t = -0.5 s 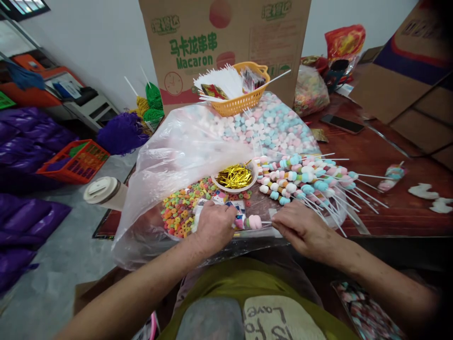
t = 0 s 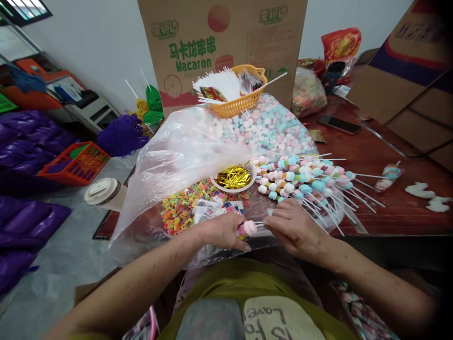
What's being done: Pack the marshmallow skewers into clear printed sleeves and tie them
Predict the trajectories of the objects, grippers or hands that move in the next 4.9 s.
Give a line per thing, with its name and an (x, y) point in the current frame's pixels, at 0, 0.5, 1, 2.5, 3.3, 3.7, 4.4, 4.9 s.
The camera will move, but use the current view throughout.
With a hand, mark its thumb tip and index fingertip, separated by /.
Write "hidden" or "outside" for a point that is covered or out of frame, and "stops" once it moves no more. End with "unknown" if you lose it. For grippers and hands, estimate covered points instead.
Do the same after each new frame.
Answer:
left hand: (250, 253)/(243, 240) (235, 238)/(233, 229) (239, 231)/(235, 220) (238, 246)/(245, 230) (236, 234)/(242, 219) (251, 255)/(248, 244) (259, 252)/(254, 246) (236, 236)/(241, 223)
right hand: (272, 225)/(272, 234) (277, 227)/(278, 236) (276, 225)/(276, 232) (280, 220)/(287, 230) (269, 221)/(277, 231) (274, 224)/(276, 232) (258, 239)/(257, 241) (266, 226)/(270, 236)

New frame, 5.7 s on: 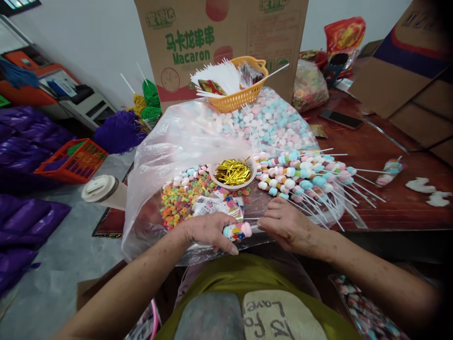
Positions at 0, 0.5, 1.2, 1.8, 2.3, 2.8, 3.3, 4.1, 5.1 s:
pastel marshmallow skewer: (236, 231) (243, 218) (241, 226) (247, 221) (245, 226) (245, 221) (247, 220) (243, 219) (235, 220)
clear printed sleeve: (234, 232) (239, 218) (237, 227) (244, 222) (243, 226) (242, 222) (244, 221) (244, 219) (235, 220)
left hand: (241, 256)/(236, 244) (231, 225)/(238, 211) (249, 248)/(242, 238) (244, 227)/(244, 215) (251, 237)/(247, 221) (237, 227)/(239, 218) (244, 228)/(247, 214) (256, 227)/(246, 226) (234, 212)/(233, 223)
right hand: (266, 226)/(267, 234) (267, 216)/(273, 226) (266, 222)/(267, 228) (271, 221)/(276, 230) (261, 223)/(264, 230) (269, 220)/(280, 229) (271, 220)/(281, 230) (255, 219)/(257, 223) (244, 217)/(243, 218)

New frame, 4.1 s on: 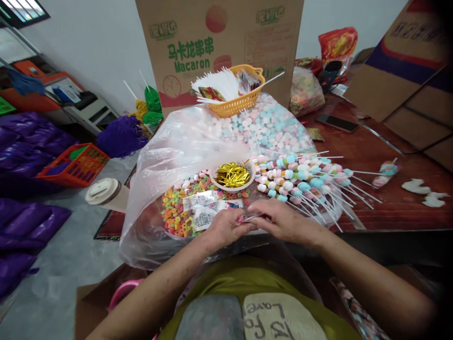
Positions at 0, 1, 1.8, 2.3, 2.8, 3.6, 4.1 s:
pastel marshmallow skewer: (243, 219) (234, 220) (230, 251) (216, 233) (205, 219) (210, 233) (211, 227)
clear printed sleeve: (243, 219) (235, 220) (230, 253) (216, 234) (205, 219) (210, 235) (210, 228)
left hand: (255, 227)/(246, 227) (233, 212)/(233, 223) (241, 238)/(242, 257) (231, 236)/(236, 235) (210, 213)/(212, 216) (216, 216)/(214, 223) (216, 215)/(213, 224)
right hand: (254, 219)/(256, 224) (243, 217)/(242, 218) (242, 215)/(237, 215) (243, 235)/(247, 249) (232, 177)/(234, 181) (246, 175)/(245, 181) (241, 169)/(239, 171)

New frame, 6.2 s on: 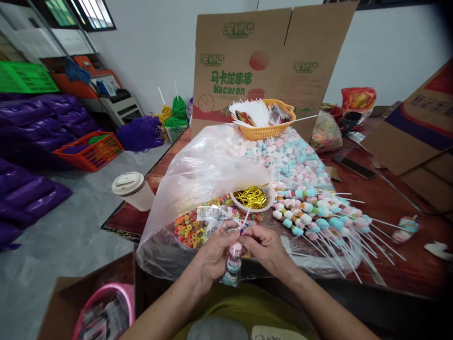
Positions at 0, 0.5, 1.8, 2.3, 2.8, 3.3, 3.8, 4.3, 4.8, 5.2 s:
pastel marshmallow skewer: (234, 262) (243, 237) hidden hidden hidden hidden hidden hidden hidden hidden
clear printed sleeve: (233, 264) (244, 236) hidden hidden hidden hidden hidden hidden hidden hidden
clear printed sleeve: hidden hidden (236, 226) (252, 236) (271, 242) (264, 227) (265, 232) (256, 233) (258, 236) (250, 231)
pastel marshmallow skewer: hidden hidden hidden hidden hidden (327, 201) (281, 202) (292, 204) (271, 202) (286, 204)
left hand: (241, 235)/(238, 229) (221, 219)/(236, 226) (224, 209)/(223, 208) (256, 264)/(254, 262) (271, 244)/(267, 245) (258, 225)/(257, 234) (264, 238)/(261, 241) (247, 237)/(251, 243) (253, 241)/(257, 247) (239, 234)/(243, 238)
right hand: (241, 240)/(241, 249) (250, 244)/(249, 252) unknown

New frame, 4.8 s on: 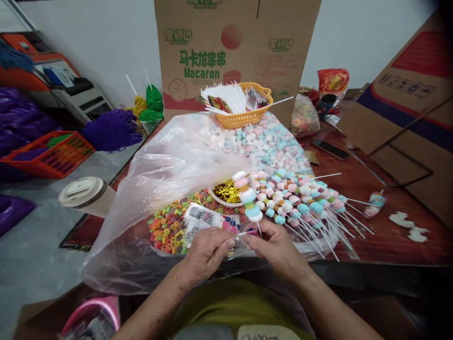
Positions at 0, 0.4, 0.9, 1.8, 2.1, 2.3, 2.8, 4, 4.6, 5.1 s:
clear printed sleeve: (237, 234) (230, 229) (230, 234) (241, 236) (244, 237) (241, 241) (237, 249) (235, 254) (225, 253) (227, 243)
pastel marshmallow skewer: (248, 197) (264, 197) (263, 237) (249, 249) (246, 237) (245, 242) (241, 249) (236, 255) (226, 254) (228, 250)
left hand: (230, 242)/(236, 247) (216, 236)/(222, 238) (216, 234)/(223, 236) (262, 272)/(254, 253) (233, 255)/(235, 224) (230, 254)/(231, 246) (246, 266)/(239, 252) (249, 277)/(242, 265) (231, 255)/(233, 251) (228, 247)/(229, 256)
right hand: (246, 236)/(243, 231) (271, 226)/(269, 226) (304, 242)/(287, 235) (268, 258)/(264, 259) (274, 245)/(272, 252) (280, 246)/(274, 252) (275, 246)/(275, 255) (254, 244)/(252, 246) (249, 234)/(256, 246) (231, 248)/(233, 251)

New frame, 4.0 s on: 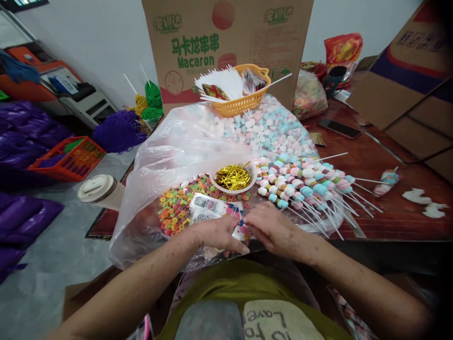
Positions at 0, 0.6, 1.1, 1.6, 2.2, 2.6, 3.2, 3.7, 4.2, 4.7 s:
clear printed sleeve: (237, 236) (228, 235) (228, 227) (216, 255) (213, 214) (199, 233) (213, 246) (217, 254) (206, 265) (200, 223)
pastel marshmallow skewer: (237, 236) (228, 235) (230, 233) (216, 255) (213, 214) (199, 233) (213, 246) (217, 254) (206, 265) (200, 221)
gold twist tie: hidden hidden hidden hidden hidden hidden (225, 228) (221, 234) (217, 241) hidden
left hand: (250, 254)/(244, 245) (232, 236)/(236, 233) (230, 229)/(232, 238) unknown
right hand: (254, 225)/(252, 228) (249, 217)/(257, 227) (232, 230)/(235, 233) (238, 233)/(226, 228) (230, 184)/(231, 191) (241, 171)/(242, 176) (227, 225)/(228, 226) (223, 228)/(219, 202) (214, 248)/(220, 257) (217, 237)/(218, 242)

